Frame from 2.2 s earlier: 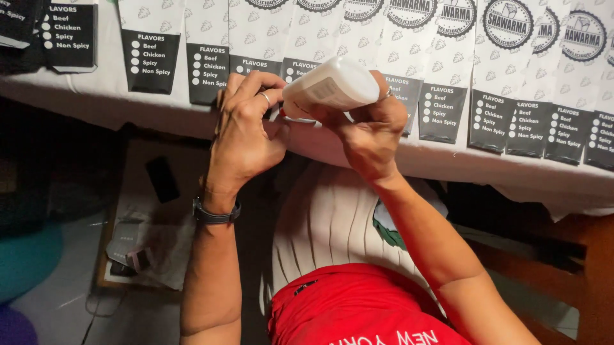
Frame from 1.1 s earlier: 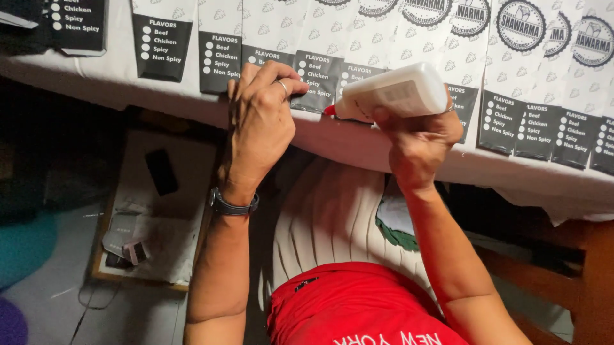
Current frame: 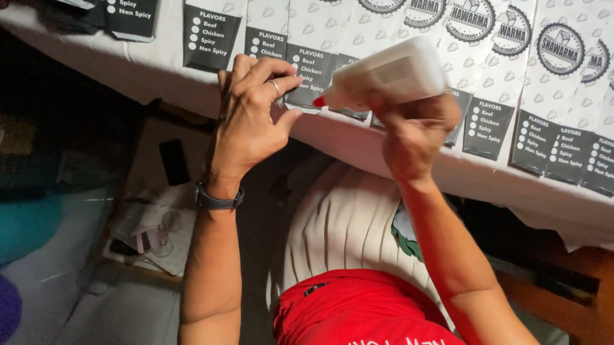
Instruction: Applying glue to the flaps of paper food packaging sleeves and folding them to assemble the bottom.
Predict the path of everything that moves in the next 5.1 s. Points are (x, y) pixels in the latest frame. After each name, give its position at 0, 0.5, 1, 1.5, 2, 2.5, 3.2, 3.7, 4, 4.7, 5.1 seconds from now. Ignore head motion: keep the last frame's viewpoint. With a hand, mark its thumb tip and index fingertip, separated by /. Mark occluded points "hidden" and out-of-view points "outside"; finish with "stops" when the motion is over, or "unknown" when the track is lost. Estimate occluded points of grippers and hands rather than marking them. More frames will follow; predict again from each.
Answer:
white glue bottle with red nozzle: (384, 78) (410, 73) (356, 70) (389, 72) (354, 72) (359, 75) (369, 56) (276, 39) (316, 50) (327, 42) (293, 45)
left hand: (300, 113)/(301, 82) (304, 115)/(311, 75) (305, 108)/(306, 77) (300, 101)/(303, 80) (292, 94)/(302, 80) (284, 83)/(303, 81) (255, 73)/(256, 68) (230, 94)/(241, 80) (238, 96)/(254, 71) (258, 80)/(254, 71) (236, 83)/(254, 70)
right hand: (371, 97)/(391, 80) (401, 89)/(417, 82) (345, 90)/(371, 67) (377, 91)/(404, 70) (343, 94)/(370, 71) (347, 97)/(374, 74) (357, 77)/(379, 58) (269, 63)/(290, 37) (305, 70)/(323, 32) (315, 67)/(341, 25) (287, 70)/(312, 29)

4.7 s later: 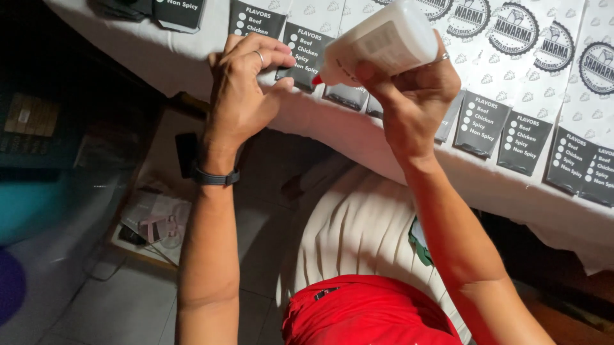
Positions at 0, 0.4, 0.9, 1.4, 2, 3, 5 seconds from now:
white glue bottle with red nozzle: (378, 46) (343, 46) (334, 42) (388, 39) (265, 13) (316, 23) outside
left hand: (301, 78)/(294, 69) (275, 80)/(295, 69) (259, 76)/(290, 72) (237, 39)/(252, 36) (219, 69)/(227, 48) (234, 57)/(235, 41) (508, 77)/(494, 93)
right hand: (364, 69)/(394, 30) (333, 71)/(364, 31) (326, 69)/(353, 32) (367, 62)/(396, 38) (248, 35)/(271, 7) (294, 42)/(321, 11) unknown

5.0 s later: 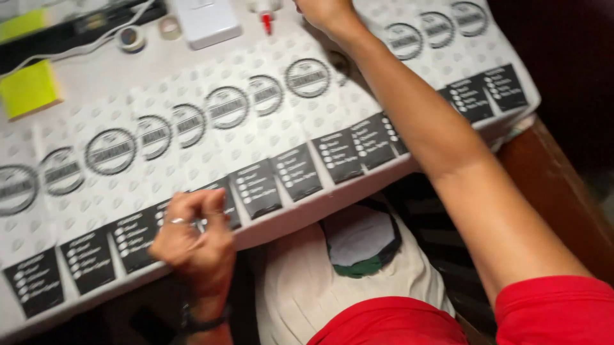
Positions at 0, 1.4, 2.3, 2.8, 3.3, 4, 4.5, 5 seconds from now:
left hand: (210, 189)/(216, 202) (513, 112)/(503, 114) (515, 99)/(502, 103) (498, 116)/(517, 104) (471, 128)/(472, 117) (478, 125)/(478, 123) (466, 117)/(467, 118) (462, 120)/(478, 112)

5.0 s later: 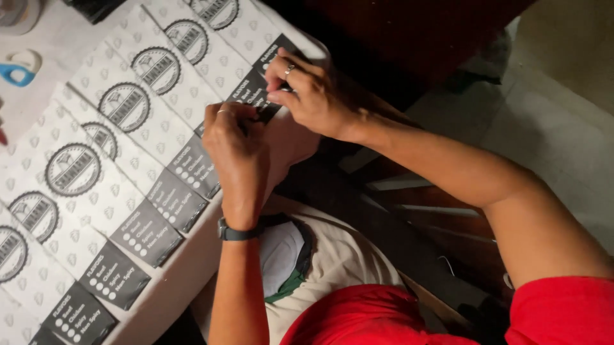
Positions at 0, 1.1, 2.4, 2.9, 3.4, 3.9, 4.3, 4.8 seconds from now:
left hand: (248, 129)/(255, 115) (247, 157)/(231, 151) (223, 165)/(220, 154) (230, 176)/(230, 153) (214, 198)/(199, 188) (217, 190)/(212, 192) (204, 189)/(202, 195) (195, 202)/(191, 192)
right hand: (267, 93)/(275, 88) (249, 145)/(243, 136) (242, 127)/(242, 118) (245, 122)/(234, 119) (216, 188)/(205, 179) (226, 179)/(226, 176) (220, 165)/(228, 167) (216, 160)/(212, 157)

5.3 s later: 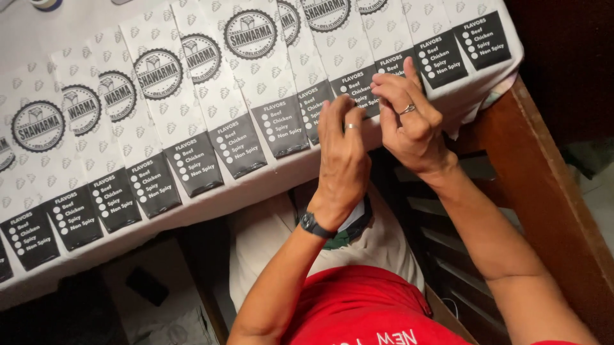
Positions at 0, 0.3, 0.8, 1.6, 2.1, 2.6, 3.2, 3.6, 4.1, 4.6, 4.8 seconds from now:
left hand: (349, 126)/(360, 116) (314, 149)/(315, 131) (315, 140)/(309, 138) (305, 134)/(303, 129) (322, 123)/(308, 116) (290, 159)/(285, 143) (285, 156)/(279, 149) (283, 147)/(278, 152) (283, 146)/(270, 142) (288, 140)/(279, 134) (271, 157)/(277, 141)
right hand: (386, 91)/(375, 90) (347, 129)/(336, 115) (336, 129)/(336, 125) (324, 124)/(334, 109) (333, 118)/(336, 114) (339, 117)/(319, 115) (301, 149)/(300, 141) (301, 137)/(309, 142) (289, 138)/(300, 127) (301, 135)/(301, 130) (301, 131)/(295, 130)

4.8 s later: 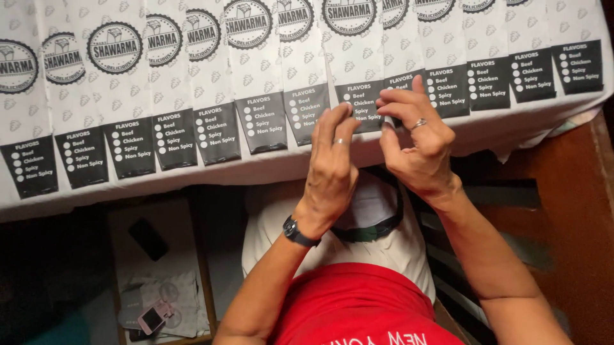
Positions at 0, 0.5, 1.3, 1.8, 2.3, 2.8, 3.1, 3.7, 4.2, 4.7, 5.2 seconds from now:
left hand: (344, 134)/(356, 119) (307, 148)/(304, 137) (305, 139)/(296, 139) (306, 131)/(301, 122) (291, 149)/(300, 138) (260, 156)/(255, 147) (258, 157)/(258, 154) (260, 143)/(248, 154) (255, 140)/(251, 135) (248, 141)/(252, 134) (215, 164)/(202, 153)
right hand: (382, 115)/(379, 112) (333, 139)/(328, 133) (327, 125)/(339, 128) (330, 128)/(332, 124) (340, 127)/(327, 123) (285, 149)/(280, 143) (287, 145)/(285, 145) (282, 135)/(293, 141) (286, 135)/(286, 132) (287, 134)/(279, 133) (230, 160)/(220, 148)

